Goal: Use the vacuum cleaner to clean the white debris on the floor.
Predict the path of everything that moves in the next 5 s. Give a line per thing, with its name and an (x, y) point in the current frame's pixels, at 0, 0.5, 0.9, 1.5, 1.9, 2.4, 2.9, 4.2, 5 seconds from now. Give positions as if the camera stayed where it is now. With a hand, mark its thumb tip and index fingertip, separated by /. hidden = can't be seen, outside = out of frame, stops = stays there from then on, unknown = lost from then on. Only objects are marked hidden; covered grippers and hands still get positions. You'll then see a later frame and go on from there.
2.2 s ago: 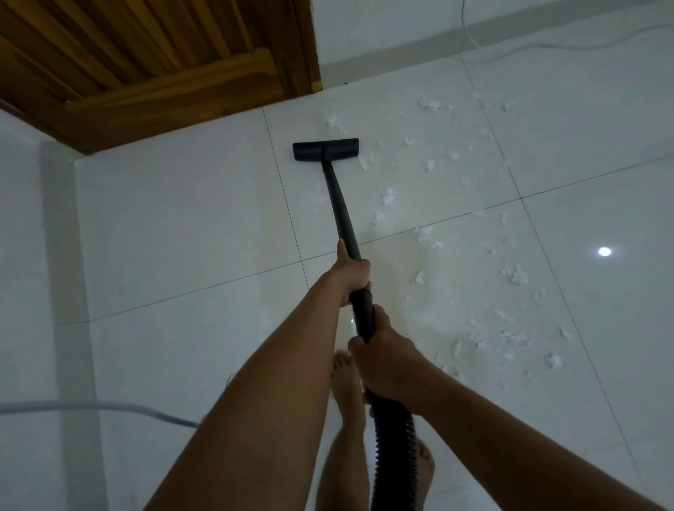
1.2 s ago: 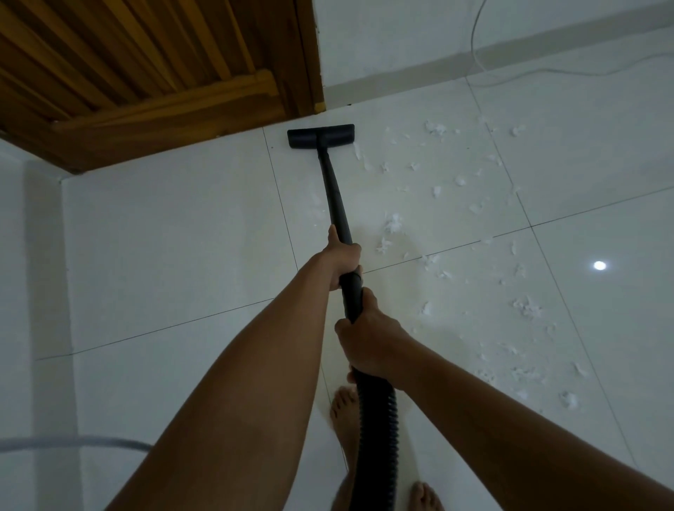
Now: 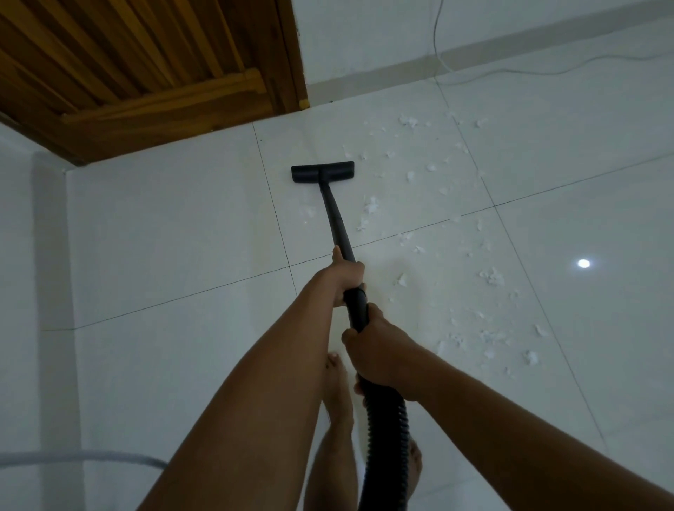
black vacuum wand with floor nozzle and hose: (342, 242) (332, 199) (325, 185) (322, 159) (321, 167) (334, 251) (368, 405) outside outside
left hand: (358, 273)/(336, 248) (346, 233)/(328, 212) (337, 219)/(320, 198) (332, 192)/(317, 173) (333, 199)/(317, 180) (349, 282)/(329, 256) (382, 424)/(355, 383) outside outside
right hand: (345, 337)/(356, 311) (330, 276)/(346, 254) (318, 260)/(335, 224) (312, 224)/(328, 194) (311, 237)/(328, 203) (336, 352)/(347, 298) outside/(390, 482) outside outside

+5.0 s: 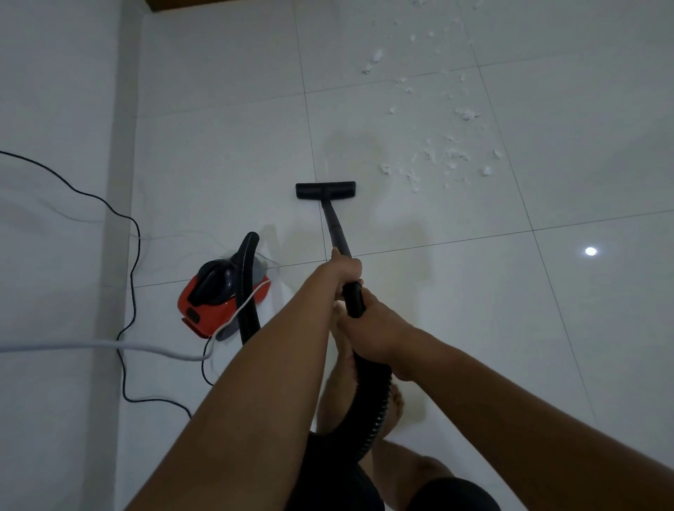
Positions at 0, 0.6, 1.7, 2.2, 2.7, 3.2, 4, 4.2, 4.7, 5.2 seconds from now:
black vacuum wand with floor nozzle and hose: (341, 247) (343, 265) (369, 249) (370, 230) (379, 248) (390, 246) (383, 176) (380, 173) (379, 189) (380, 181)
left hand: (353, 270)/(336, 249) (359, 291)/(339, 269) (379, 280)/(361, 253) (378, 262)/(364, 237) (387, 280)/(372, 254) (400, 280)/(381, 252) (391, 206)/(373, 187) (386, 202)/(371, 185) (386, 223)/(367, 198) (386, 214)/(370, 192)
right hand: (337, 311)/(345, 284) (344, 345)/(347, 314) (360, 330)/(373, 293) (357, 307)/(378, 272) (366, 330)/(385, 291) (389, 317)/(402, 287) (376, 240)/(393, 213) (371, 231)/(389, 205) (373, 253)/(388, 232) (373, 243)/(386, 222)

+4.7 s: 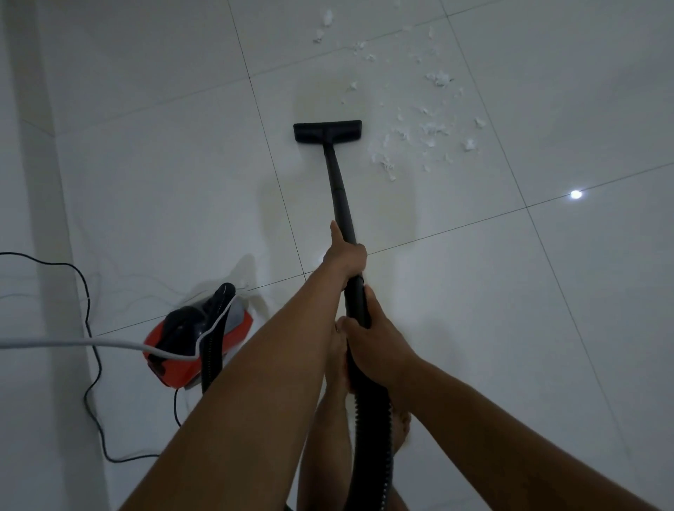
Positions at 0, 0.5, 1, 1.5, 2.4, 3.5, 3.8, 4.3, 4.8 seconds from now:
black vacuum wand with floor nozzle and hose: (342, 217) (343, 204) (353, 208) (356, 164) (370, 69) (365, 50) (371, 64) (373, 63) (363, 45)
left hand: (358, 253)/(332, 221) (357, 240)/(335, 212) (368, 244)/(344, 214) (372, 203)/(348, 178) (384, 109)/(357, 93) (376, 108)/(350, 91) (384, 121)/(356, 105) (387, 124)/(360, 107) (375, 98)/(350, 83)
right hand: (343, 318)/(360, 278) (343, 300)/(357, 264) (355, 311)/(368, 267) (360, 252)/(370, 219) (387, 130)/(390, 107) (375, 89)/(377, 74) (392, 101)/(387, 89) (393, 99)/(386, 103) (376, 88)/(378, 73)

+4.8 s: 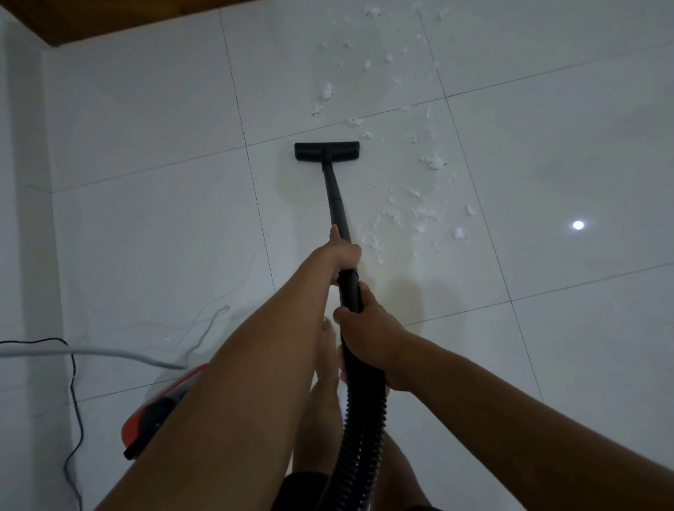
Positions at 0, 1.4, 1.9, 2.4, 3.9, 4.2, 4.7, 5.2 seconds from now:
black vacuum wand with floor nozzle and hose: (339, 221) (323, 96) (330, 68) (320, 44) (323, 11) (336, 22) outside outside
left hand: (352, 254)/(331, 225) (338, 140)/(320, 120) (343, 112)/(325, 93) (334, 90)/(318, 72) (337, 55)/(321, 42) (347, 65)/(331, 53) (341, 46)/(327, 32) (336, 29)/(323, 16)
right hand: (339, 313)/(346, 274) (322, 152)/(330, 135) (326, 120)/(335, 103) (310, 90)/(326, 78) (314, 62)/(329, 44) (325, 70)/(340, 54) (321, 44)/(334, 30) (313, 21)/(326, 14)

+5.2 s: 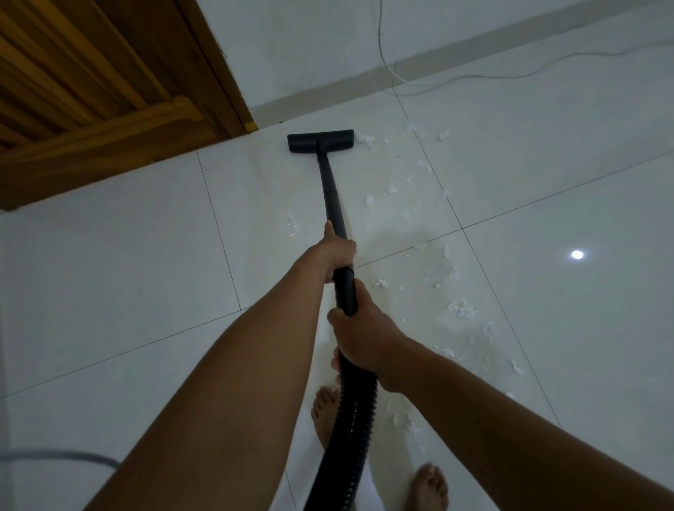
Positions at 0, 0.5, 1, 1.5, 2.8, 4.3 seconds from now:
black vacuum wand with floor nozzle and hose: (336, 218) (325, 270) (344, 428) outside outside outside
left hand: (349, 251)/(328, 222) (341, 302)/(318, 269) (364, 445)/(332, 397) outside outside outside
right hand: (333, 312)/(344, 276) (326, 392)/(337, 339) outside outside unknown

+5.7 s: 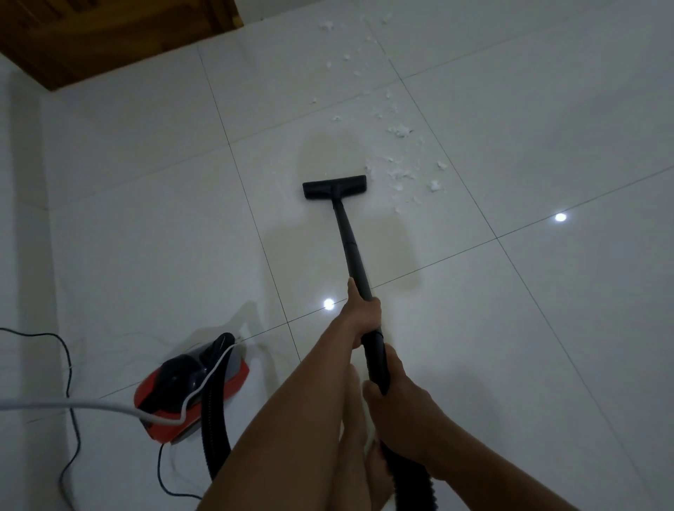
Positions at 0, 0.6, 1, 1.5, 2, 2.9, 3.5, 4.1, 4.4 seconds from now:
black vacuum wand with floor nozzle and hose: (358, 274) (343, 208) (342, 170) (339, 161) (331, 172) (314, 89) (315, 41) (311, 4) outside
left hand: (374, 301)/(347, 277) (356, 238)/(335, 219) (355, 200)/(335, 184) (353, 189)/(333, 175) (349, 206)/(326, 191) (328, 126)/(313, 115) (328, 77)/(314, 71) (324, 39)/(311, 34) (322, 21)/(309, 19)
right hand: (364, 372)/(379, 332) (344, 281)/(359, 255) (344, 233)/(357, 211) (339, 224)/(350, 199) (328, 233)/(339, 208) (303, 130)/(319, 119) (302, 57)/(318, 62) (294, 26)/(314, 25) (296, 6)/(311, 5)

